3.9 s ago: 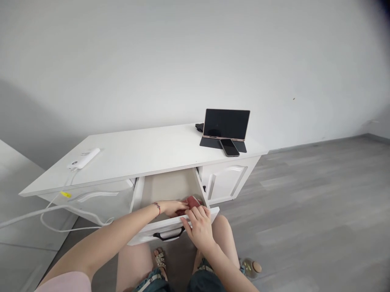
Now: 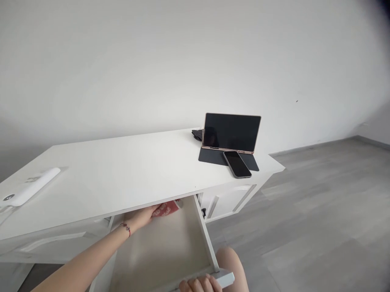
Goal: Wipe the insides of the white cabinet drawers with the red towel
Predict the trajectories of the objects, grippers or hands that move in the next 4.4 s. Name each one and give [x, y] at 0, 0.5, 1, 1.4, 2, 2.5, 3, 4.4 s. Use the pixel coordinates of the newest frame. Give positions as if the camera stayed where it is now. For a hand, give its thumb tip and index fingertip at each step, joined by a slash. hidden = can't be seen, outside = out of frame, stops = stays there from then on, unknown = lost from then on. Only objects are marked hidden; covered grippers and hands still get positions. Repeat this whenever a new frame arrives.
red towel: hidden hidden [157, 245] [146, 275] outside outside outside outside
white drawer with black handle: hidden [162, 268] [151, 286] [151, 291] outside [151, 290] [152, 284] [151, 286]

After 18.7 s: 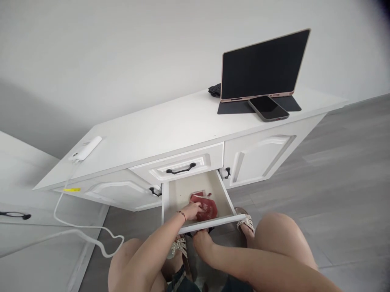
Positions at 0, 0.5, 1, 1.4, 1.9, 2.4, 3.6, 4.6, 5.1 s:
red towel: [205, 207] [181, 207] [177, 210] [174, 213] [187, 212] [209, 208] [217, 218] hidden hidden
white drawer with black handle: hidden [197, 208] [193, 203] [195, 197] stops
left hand: [196, 219]/[205, 216] [172, 213]/[174, 207] unknown

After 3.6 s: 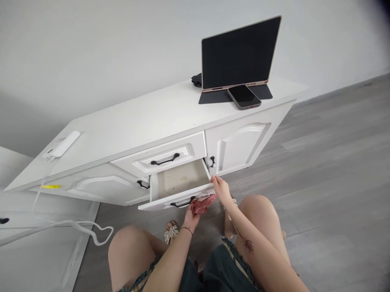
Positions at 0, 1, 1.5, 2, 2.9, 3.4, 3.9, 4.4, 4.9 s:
red towel: [202, 204] hidden hidden [181, 208] [188, 209] [195, 206] [200, 204] [189, 197] [183, 230]
right hand: [213, 176]/[211, 184] [212, 178]/[211, 185] [211, 178]/[210, 184] [207, 179]/[206, 183] [205, 181]/[205, 184] stops

